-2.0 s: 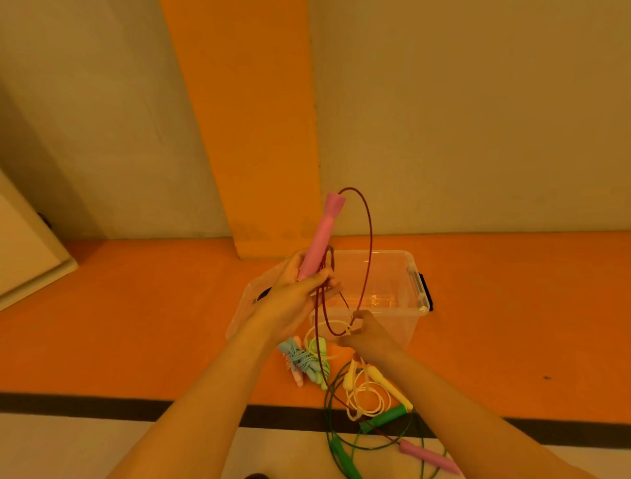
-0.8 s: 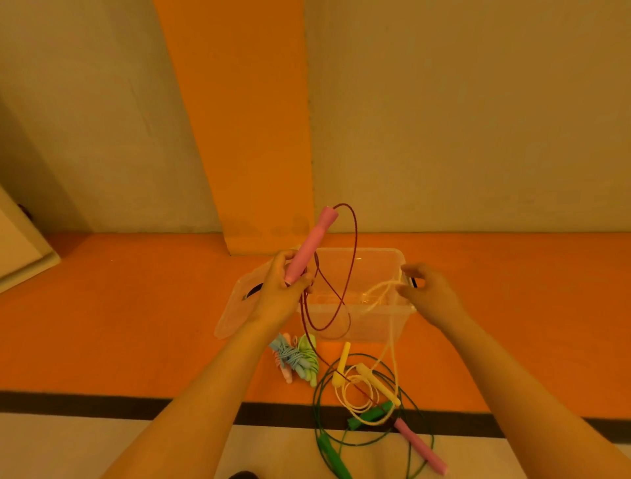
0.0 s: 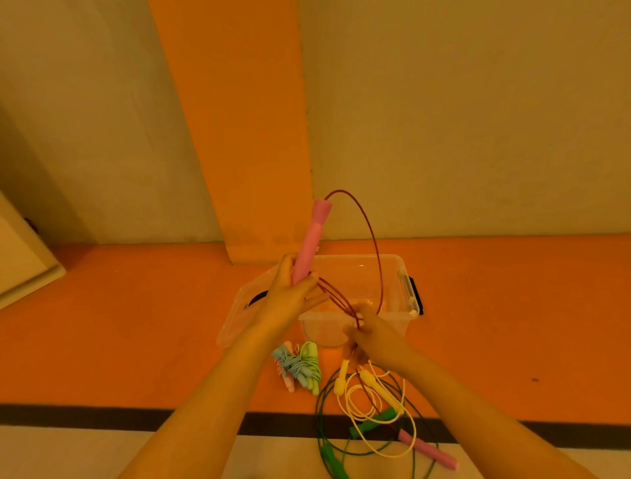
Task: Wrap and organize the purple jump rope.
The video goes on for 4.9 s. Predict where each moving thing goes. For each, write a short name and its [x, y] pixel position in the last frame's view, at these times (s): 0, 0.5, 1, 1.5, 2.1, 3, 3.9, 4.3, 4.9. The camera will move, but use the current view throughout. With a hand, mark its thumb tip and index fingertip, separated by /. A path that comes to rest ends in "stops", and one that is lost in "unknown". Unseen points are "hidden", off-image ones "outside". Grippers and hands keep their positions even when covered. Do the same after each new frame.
purple jump rope with pink handles: [315, 252] [289, 238] [351, 264] [338, 248] [326, 256] [374, 288] [380, 297] [387, 312] [393, 320]
left hand: [319, 272]/[316, 260] [292, 245]/[297, 239] [378, 297]/[365, 263] [364, 265]/[361, 257] [363, 266]/[354, 241] [381, 279]/[394, 264] [409, 314]/[418, 288] [421, 349]/[430, 335] [408, 378]/[393, 324]
right hand: [343, 326]/[343, 312] [402, 247]/[391, 246] [393, 241]/[388, 240] [376, 276]/[367, 264] [370, 248]/[359, 258] [392, 235]/[376, 257] [413, 222]/[407, 199] [408, 252]/[376, 266] [366, 309]/[369, 307]

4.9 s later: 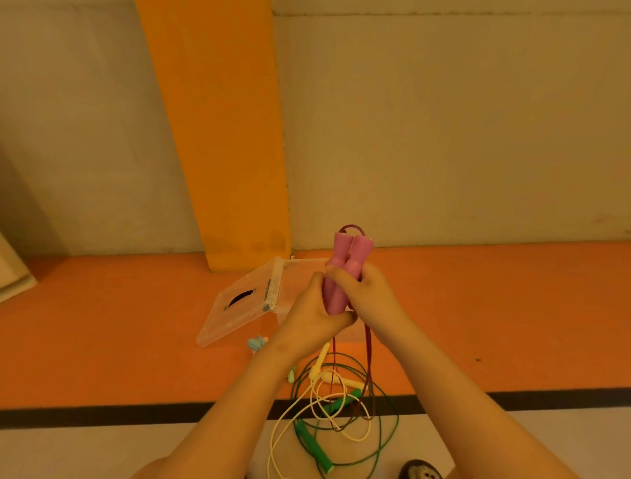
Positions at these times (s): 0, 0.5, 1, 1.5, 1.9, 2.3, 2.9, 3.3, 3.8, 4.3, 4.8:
purple jump rope with pink handles: [344, 274] [344, 281] [335, 272] [337, 264] [348, 272] [347, 288] [356, 284] [361, 282] [343, 267] [344, 263] [353, 270]
left hand: [354, 313]/[344, 277] [362, 300]/[363, 294] [356, 284]/[352, 270] [345, 284]/[343, 268] [349, 291]/[345, 253] [339, 275]/[344, 257] [354, 299]/[353, 261] [364, 312]/[356, 260] [355, 294]/[337, 255] [340, 296]/[342, 251] [360, 303]/[359, 259]
right hand: [324, 264]/[328, 268] [330, 263]/[319, 259] [341, 252]/[345, 285] [331, 262]/[338, 291] [332, 269]/[342, 296] [338, 271]/[344, 290] [354, 250]/[355, 281] [373, 242]/[354, 277] [354, 253]/[343, 302] [343, 254]/[343, 289] [360, 253]/[356, 278]

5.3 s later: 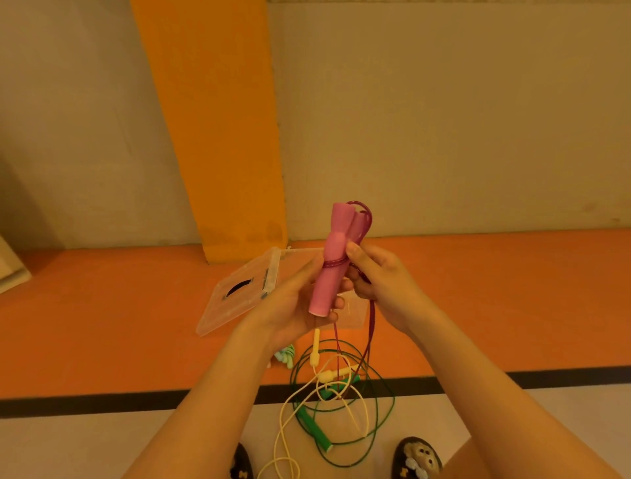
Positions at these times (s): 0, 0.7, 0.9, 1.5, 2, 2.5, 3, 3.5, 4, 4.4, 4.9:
purple jump rope with pink handles: [336, 260] [338, 268] [333, 269] [323, 277] [335, 260] [330, 278] [326, 290] [319, 307] [319, 302] [313, 280] [324, 266]
left hand: [330, 250]/[356, 273] [359, 279]/[354, 259] [349, 279]/[353, 260] [345, 283]/[336, 247] [354, 277]/[331, 249] [315, 258]/[333, 254] [320, 262]/[328, 262] [326, 278]/[351, 295] [329, 273]/[348, 288] [317, 258]/[315, 252] [338, 270]/[326, 251]
right hand: [345, 242]/[348, 266] [350, 247]/[358, 252] [346, 250]/[353, 264] [343, 264]/[345, 273] [324, 255]/[333, 276] [336, 258]/[332, 283] [333, 272]/[337, 291] [323, 287]/[326, 309] [328, 284]/[325, 295] [323, 266]/[327, 286] [334, 256]/[340, 285]

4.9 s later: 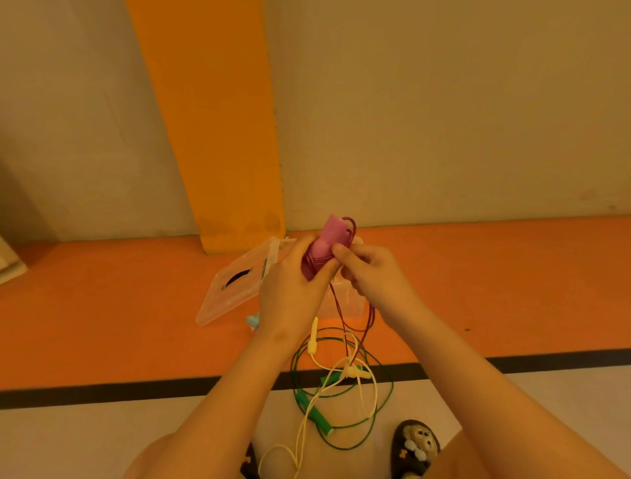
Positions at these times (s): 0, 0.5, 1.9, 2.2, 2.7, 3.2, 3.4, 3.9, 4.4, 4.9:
purple jump rope with pink handles: [325, 252] [330, 262] [344, 253] [351, 244] [344, 263] [339, 272] [338, 268] [307, 258] [323, 261] [330, 266]
left hand: [340, 256]/[328, 237] [320, 245]/[356, 266] [363, 277]/[357, 250] [353, 269]/[367, 260] [369, 287]/[361, 251] [359, 302]/[360, 276] [359, 287]/[359, 269] [335, 274]/[320, 257] [354, 279]/[328, 258] [356, 280]/[330, 267]
right hand: [336, 242]/[342, 271] [344, 234]/[351, 268] [359, 227]/[356, 236] [365, 226]/[370, 235] [357, 255]/[351, 248] [349, 255]/[358, 266] [345, 246]/[348, 274] [353, 273]/[357, 288] [340, 277]/[338, 281] [335, 279]/[349, 282]

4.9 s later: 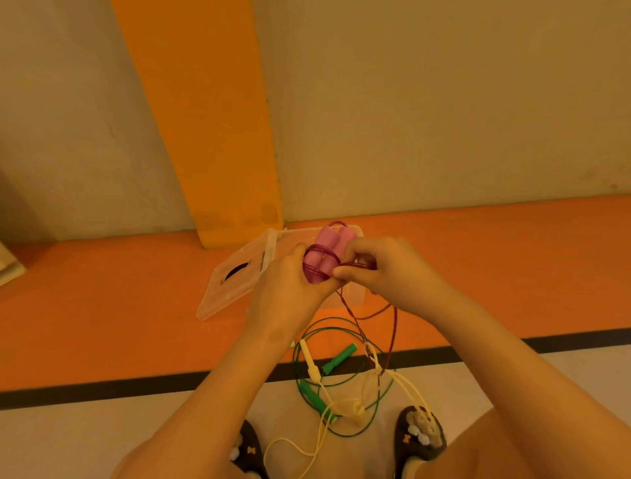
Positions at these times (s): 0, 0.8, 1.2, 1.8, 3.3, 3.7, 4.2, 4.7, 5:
purple jump rope with pink handles: [324, 257] [335, 275] [336, 277] [351, 254] [257, 218] [255, 223] [259, 225] [300, 225] [292, 225]
yellow jump rope: [353, 405] [353, 405] [353, 405] [353, 405] [333, 363] [378, 381] [364, 381] stops
left hand: [351, 270]/[325, 258] [355, 292]/[342, 287] [351, 296]/[345, 280] [363, 274]/[352, 255] [268, 216]/[262, 214] [267, 219]/[261, 219] [273, 217]/[265, 217] [311, 223]/[305, 221] [306, 225]/[294, 224]
right hand: [330, 270]/[344, 272] [332, 273]/[354, 256] [330, 260]/[348, 242] [343, 226]/[340, 218] [367, 234]/[360, 230] [386, 237]/[380, 239] [380, 234]/[379, 232] [330, 262]/[333, 257] [328, 243]/[328, 255]

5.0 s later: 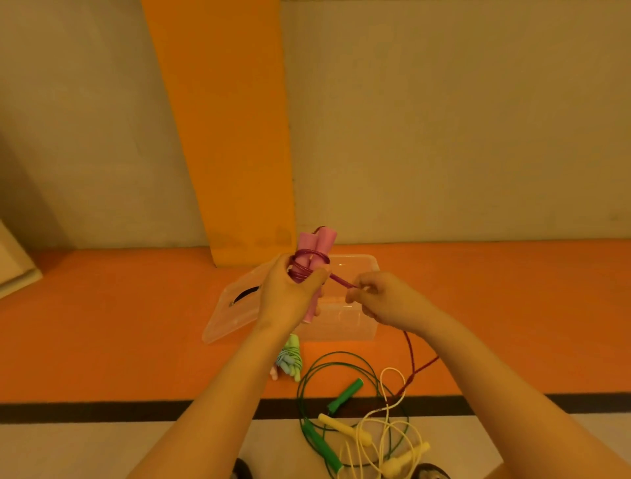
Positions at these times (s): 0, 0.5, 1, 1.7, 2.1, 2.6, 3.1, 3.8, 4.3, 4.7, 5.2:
purple jump rope with pink handles: [310, 265] [336, 277] [366, 332] [368, 319] [362, 324] [354, 329] [343, 289] [336, 284] [286, 261] [294, 267] [306, 274]
left hand: [325, 267]/[312, 263] [354, 291]/[325, 267] [380, 356]/[367, 325] [389, 345]/[371, 320] [383, 346]/[374, 328] [374, 358]/[365, 345] [365, 308]/[351, 279] [350, 290]/[347, 256] [302, 260]/[294, 257] [303, 264]/[302, 269] [319, 280]/[311, 271]
right hand: [346, 286]/[345, 300] [341, 286]/[350, 296] [353, 287]/[385, 282] [375, 283]/[371, 274] [368, 318]/[351, 277] [355, 353]/[335, 307] [374, 322]/[365, 292] [353, 281]/[347, 290] [377, 281]/[364, 277] [358, 296]/[351, 302] [361, 327]/[368, 333]

